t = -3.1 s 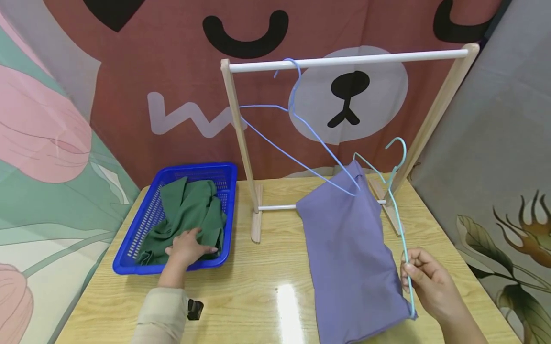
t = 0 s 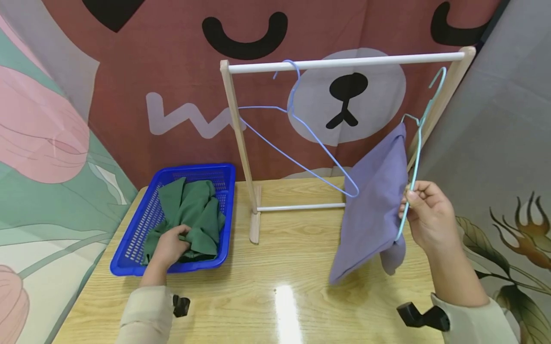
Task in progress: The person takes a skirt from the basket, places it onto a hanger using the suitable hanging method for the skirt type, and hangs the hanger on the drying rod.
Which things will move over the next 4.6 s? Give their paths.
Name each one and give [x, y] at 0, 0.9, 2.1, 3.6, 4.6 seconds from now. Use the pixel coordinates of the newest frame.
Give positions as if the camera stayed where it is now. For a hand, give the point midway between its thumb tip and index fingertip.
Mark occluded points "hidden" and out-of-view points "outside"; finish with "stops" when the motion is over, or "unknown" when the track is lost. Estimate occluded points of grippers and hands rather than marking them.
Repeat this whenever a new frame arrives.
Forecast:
green skirt: [189, 218] [195, 218] [199, 222] [213, 230] [228, 243]
purple skirt: [374, 204] [379, 193] [381, 182] stops
mint green hanger: [419, 141] [424, 129] [431, 116] [427, 116] [423, 118]
left hand: [191, 240] [186, 231] [190, 218] [204, 208] [217, 202]
right hand: [413, 193] [416, 177] [419, 160] [415, 152] [410, 158]

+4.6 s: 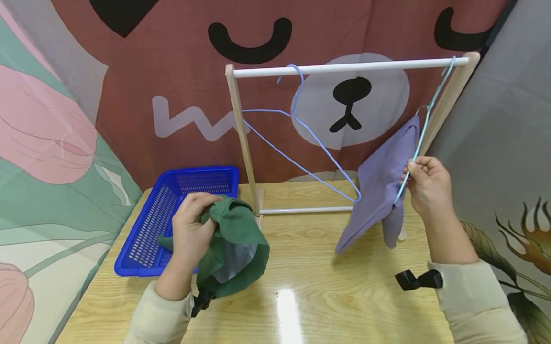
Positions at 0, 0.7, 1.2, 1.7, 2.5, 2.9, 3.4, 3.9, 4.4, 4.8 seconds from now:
green skirt: [231, 245] [244, 246] [259, 255] [266, 258] [229, 242] [230, 244] [233, 246] [237, 246] stops
left hand: [220, 204] [234, 203] [258, 214] [272, 222] [276, 229] [276, 235] [280, 242] [287, 251] [291, 259] [294, 267]
right hand: [413, 162] [417, 163] [425, 166] [428, 170] [415, 215] [377, 235] [343, 245] [322, 255] [306, 263] [304, 268]

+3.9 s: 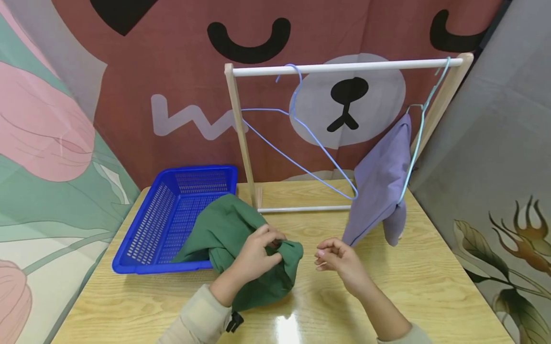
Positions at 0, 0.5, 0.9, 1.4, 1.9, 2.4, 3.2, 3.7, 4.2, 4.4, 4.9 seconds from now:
green skirt: [236, 243] [238, 245] [238, 245] [237, 244] [252, 250] [247, 251] [246, 252] [247, 252] [255, 252] [259, 252] [265, 253]
left hand: [285, 248] [289, 256] [292, 264] [281, 257] [259, 249] [234, 239] [218, 236] [221, 239] [222, 235] [225, 235] [234, 240]
right hand: [320, 252] [303, 259] [302, 265] [302, 269] [304, 268] [306, 268] [308, 269] [309, 269] [321, 257] [326, 253] [341, 246]

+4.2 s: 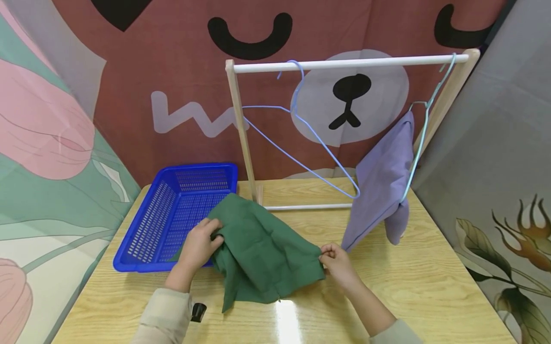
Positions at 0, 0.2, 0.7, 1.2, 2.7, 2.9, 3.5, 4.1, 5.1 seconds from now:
green skirt: [257, 250] [260, 251] [267, 252] [272, 255] [270, 266] [271, 265] [270, 264] [275, 262] [290, 269]
left hand: [223, 234] [226, 233] [236, 239] [245, 251] [229, 254] [227, 253] [226, 251] [226, 245] [251, 273]
right hand: [322, 256] [328, 252] [343, 244] [354, 236] [343, 252] [342, 257] [313, 288] [325, 272] unknown

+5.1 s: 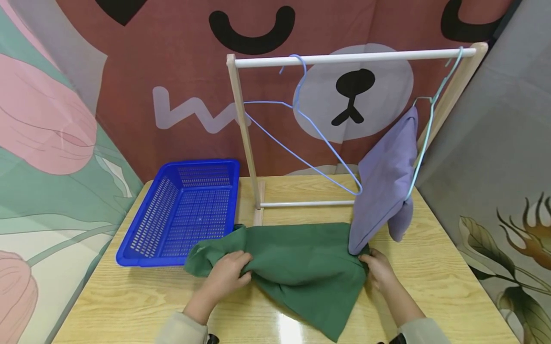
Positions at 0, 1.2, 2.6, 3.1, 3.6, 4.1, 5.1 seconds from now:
left hand: [253, 270] [258, 263] [238, 234] [241, 231] [234, 220] [238, 227] [225, 245]

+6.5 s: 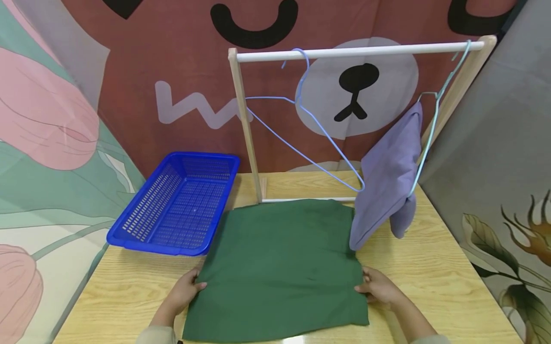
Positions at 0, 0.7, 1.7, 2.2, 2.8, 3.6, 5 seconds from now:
light blue hanger: [304, 126] [304, 126] [304, 126] [303, 128] [301, 131] [305, 128] [350, 156]
left hand: [207, 283] [226, 281] [284, 292] [303, 303] [317, 312] [314, 297] [313, 288]
right hand: [356, 285] [363, 264] [364, 184] [351, 169] [342, 174] [346, 173] [388, 224]

